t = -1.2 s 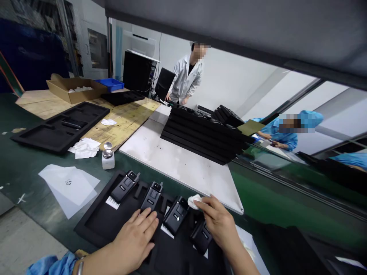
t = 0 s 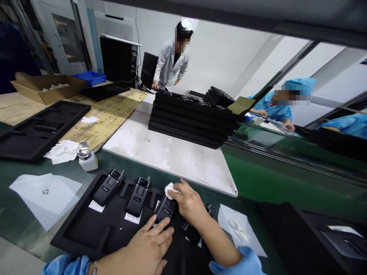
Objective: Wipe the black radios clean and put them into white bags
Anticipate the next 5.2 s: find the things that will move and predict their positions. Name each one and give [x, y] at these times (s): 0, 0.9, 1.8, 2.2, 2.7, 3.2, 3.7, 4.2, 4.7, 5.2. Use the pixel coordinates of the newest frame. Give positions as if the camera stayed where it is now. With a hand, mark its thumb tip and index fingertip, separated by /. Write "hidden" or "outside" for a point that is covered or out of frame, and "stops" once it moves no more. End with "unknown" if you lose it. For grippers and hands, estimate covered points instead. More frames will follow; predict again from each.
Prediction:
crumpled white wiping cloth: [170, 190] [223, 222] [196, 199] [198, 200] [223, 224] [198, 228] [198, 220] [163, 208] [167, 221] [147, 210]
left hand: [166, 264]/[176, 238] outside/[202, 245] outside/[204, 240] outside/[202, 240] outside/[202, 244] outside/[197, 249] outside/[197, 250] [159, 260]/[162, 231] [159, 259]/[161, 234] [145, 248]/[149, 228]
right hand: [178, 193]/[165, 192] [231, 232]/[220, 221] [211, 208]/[196, 203] [211, 211]/[196, 205] [232, 230]/[216, 222] [209, 239]/[196, 227] [210, 236]/[196, 225] [168, 216]/[158, 209] [173, 224]/[163, 213] [152, 217]/[142, 212]

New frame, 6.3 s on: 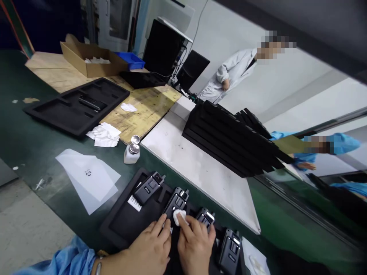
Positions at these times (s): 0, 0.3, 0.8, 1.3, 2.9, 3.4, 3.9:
crumpled white wiping cloth: [179, 216] [173, 205] [144, 187] [144, 196] outside outside hidden
left hand: [172, 255]/[171, 230] [168, 254]/[168, 229] [143, 231]/[143, 208] [144, 231]/[143, 210] unknown
right hand: [182, 220]/[174, 210] [181, 213]/[170, 205] [149, 193]/[140, 187] [150, 197]/[141, 191] outside [270, 269]/[259, 264] unknown

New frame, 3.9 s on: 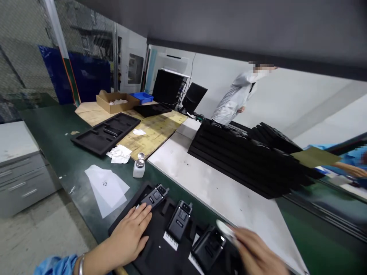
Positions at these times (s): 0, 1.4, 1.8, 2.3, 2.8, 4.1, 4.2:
small folded off-white cloth: hidden [168, 200] [189, 201] [196, 216] [194, 215] outside outside
left hand: [142, 234]/[154, 216] [142, 233]/[153, 218] [170, 261]/[182, 236] [169, 255]/[186, 236] [167, 253]/[185, 235] outside outside

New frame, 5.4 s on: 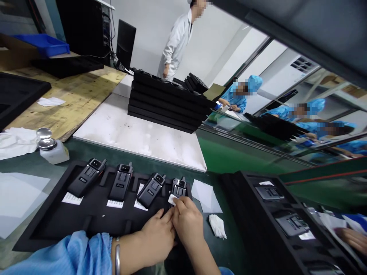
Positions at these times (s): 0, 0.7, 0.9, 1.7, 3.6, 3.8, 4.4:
black radio: [86, 176] [86, 176] [86, 176] hidden [81, 171] [84, 169] [85, 170]
small folded off-white cloth: [173, 199] [135, 189] [121, 188] [77, 177] [207, 194] stops
left hand: [179, 244]/[177, 226] [140, 239]/[141, 213] [124, 233]/[124, 210] [91, 225]/[88, 204] [78, 171]/[83, 178] [80, 169]/[84, 175] [81, 169]/[86, 175]
right hand: [182, 204]/[174, 199] [137, 189]/[132, 188] [120, 189]/[115, 187] [74, 175]/[68, 176] [136, 202]/[145, 187] [109, 197]/[126, 177] [122, 187]/[130, 178]

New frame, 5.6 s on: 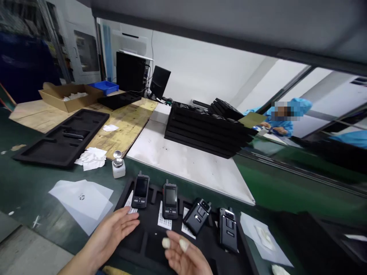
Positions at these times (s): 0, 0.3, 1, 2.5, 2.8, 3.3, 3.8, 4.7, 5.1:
black radio: [228, 229] [228, 229] [230, 228] [228, 220] stops
crumpled white wiping cloth: [280, 270] [280, 270] [280, 270] [280, 270] [280, 270] [280, 260] [232, 232] [218, 205] [219, 219]
left hand: [127, 209]/[131, 208] [160, 239]/[167, 224] [197, 235]/[197, 209] [197, 222]/[203, 229] [214, 261]/[212, 253] outside/[244, 250] outside/[242, 251] outside/[236, 253] outside/[235, 254]
right hand: [183, 239]/[173, 233] [231, 253]/[229, 244] [225, 236]/[241, 229] [257, 262]/[240, 253] outside [294, 269]/[281, 256] [250, 232]/[236, 223] [238, 220]/[229, 216] [241, 223]/[230, 220]

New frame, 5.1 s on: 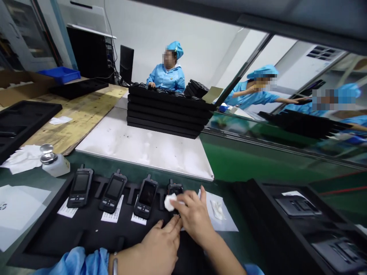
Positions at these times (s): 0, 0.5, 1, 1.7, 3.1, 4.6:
crumpled white wiping cloth: [170, 202] [182, 211] [177, 201] [146, 204] [105, 200] [65, 187]
left hand: [180, 259]/[180, 232] [181, 260]/[180, 233] [166, 259]/[167, 228] [148, 251]/[150, 221] [110, 241]/[116, 214] [77, 238]/[83, 215]
right hand: [183, 203]/[173, 202] [187, 203]/[176, 202] [184, 205]/[175, 201] [151, 196]/[142, 194] [116, 191]/[108, 191] [72, 187]/[71, 188]

